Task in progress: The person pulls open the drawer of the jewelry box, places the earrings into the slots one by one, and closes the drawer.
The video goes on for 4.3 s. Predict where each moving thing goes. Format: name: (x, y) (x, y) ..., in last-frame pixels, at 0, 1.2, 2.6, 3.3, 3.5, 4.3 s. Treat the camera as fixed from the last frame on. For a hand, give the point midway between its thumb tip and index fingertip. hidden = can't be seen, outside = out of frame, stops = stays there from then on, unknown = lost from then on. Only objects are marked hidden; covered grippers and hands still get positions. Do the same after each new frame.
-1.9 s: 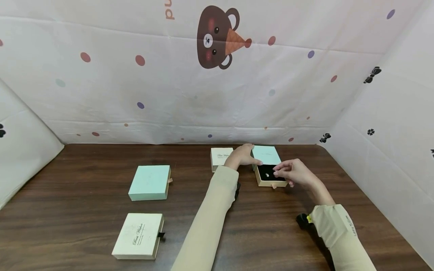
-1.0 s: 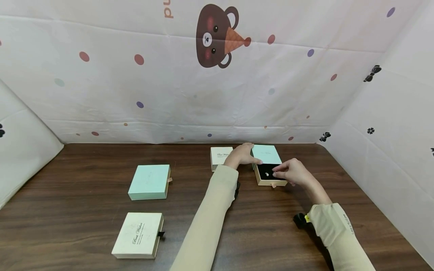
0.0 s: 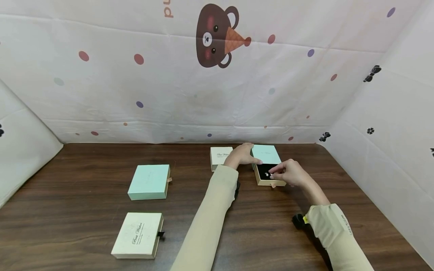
right hand: (273, 176) (283, 177) (287, 178) (285, 172) stops

